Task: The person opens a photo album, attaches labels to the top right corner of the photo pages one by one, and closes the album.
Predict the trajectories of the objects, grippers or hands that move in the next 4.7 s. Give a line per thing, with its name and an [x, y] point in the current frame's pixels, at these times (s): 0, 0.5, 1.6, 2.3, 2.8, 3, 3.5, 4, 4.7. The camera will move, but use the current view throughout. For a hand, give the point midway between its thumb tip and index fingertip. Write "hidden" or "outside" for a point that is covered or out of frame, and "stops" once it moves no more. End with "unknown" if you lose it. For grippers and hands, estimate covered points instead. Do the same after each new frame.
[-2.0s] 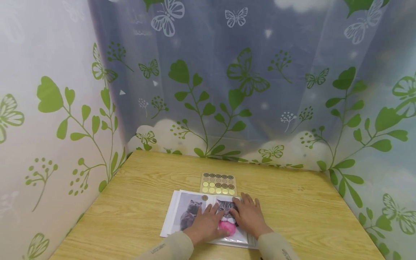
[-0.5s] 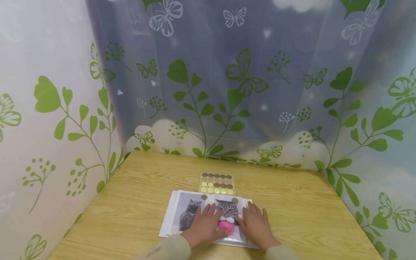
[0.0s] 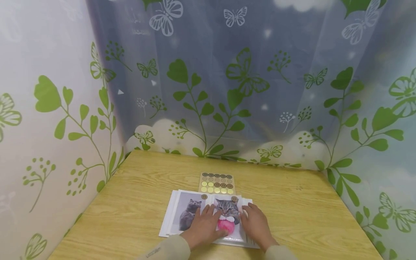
left hand: [224, 216] [227, 219] [228, 219] [220, 215] [210, 211] [205, 209] [198, 204] [188, 201] [178, 208]

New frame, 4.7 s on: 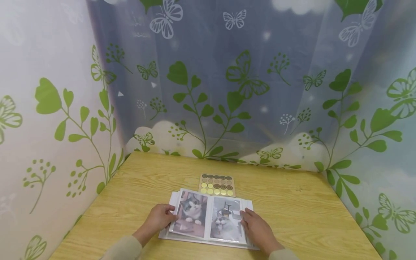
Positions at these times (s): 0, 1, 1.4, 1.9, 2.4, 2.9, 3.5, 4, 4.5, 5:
sheet of round stickers: [217, 185] [217, 185] [217, 185] [217, 185] [217, 185] [217, 185] [217, 184] [216, 183] [218, 175] [218, 176]
left hand: [178, 210] [174, 210] [179, 201] [187, 186] [195, 179] [200, 181] [201, 189] [202, 185] [204, 180] [204, 176]
right hand: [240, 213] [239, 212] [241, 209] [243, 198] [238, 186] [234, 187] [233, 190] [232, 189] [232, 184] [232, 185]

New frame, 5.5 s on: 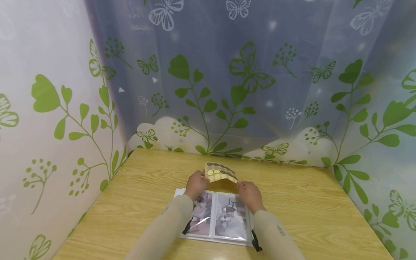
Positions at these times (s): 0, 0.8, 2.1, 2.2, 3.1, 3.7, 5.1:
left hand: [207, 175] [208, 176] [209, 175] [211, 177] [215, 172] [215, 172] [221, 179]
right hand: [237, 183] [246, 178] [245, 176] [246, 176] [242, 176] [236, 177] [221, 179]

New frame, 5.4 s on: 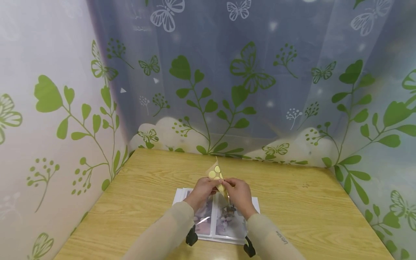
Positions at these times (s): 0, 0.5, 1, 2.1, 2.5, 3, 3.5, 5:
sheet of round stickers: [217, 176] [217, 175] [218, 177] [218, 177] [219, 177] [220, 177] [206, 174] [212, 176]
round brown sticker: hidden hidden hidden [225, 183] [227, 181] [232, 179] [237, 181] [233, 186]
left hand: [222, 180] [222, 180] [222, 181] [221, 181] [219, 180] [216, 178] [207, 173] [210, 185]
right hand: [222, 179] [223, 178] [223, 179] [225, 179] [227, 178] [231, 176] [236, 179] [232, 183]

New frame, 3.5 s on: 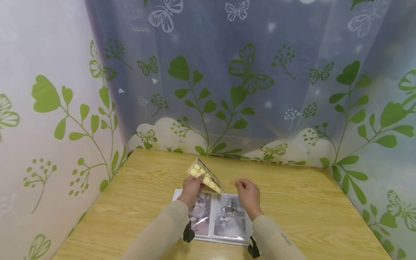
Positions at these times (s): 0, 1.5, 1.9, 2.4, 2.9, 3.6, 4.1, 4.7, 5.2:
round brown sticker: [236, 181] [232, 186] [230, 186] [224, 187] [217, 189] [211, 190] [209, 191] [206, 193] [205, 194]
left hand: [206, 173] [208, 186] [206, 199] [200, 210] [195, 213] unknown
right hand: [234, 179] [231, 183] [229, 184] [224, 184] [218, 187] [212, 187] [211, 187] [207, 191] [207, 191]

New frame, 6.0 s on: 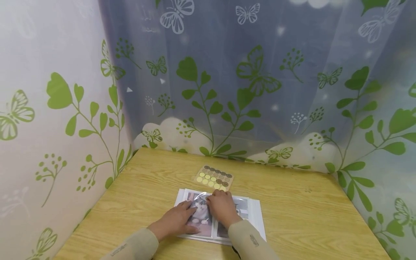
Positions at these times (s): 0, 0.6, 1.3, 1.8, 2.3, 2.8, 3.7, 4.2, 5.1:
right hand: [207, 196] [207, 199] [204, 200] [203, 203] [203, 205] [207, 202] [204, 198] [201, 199] [200, 204]

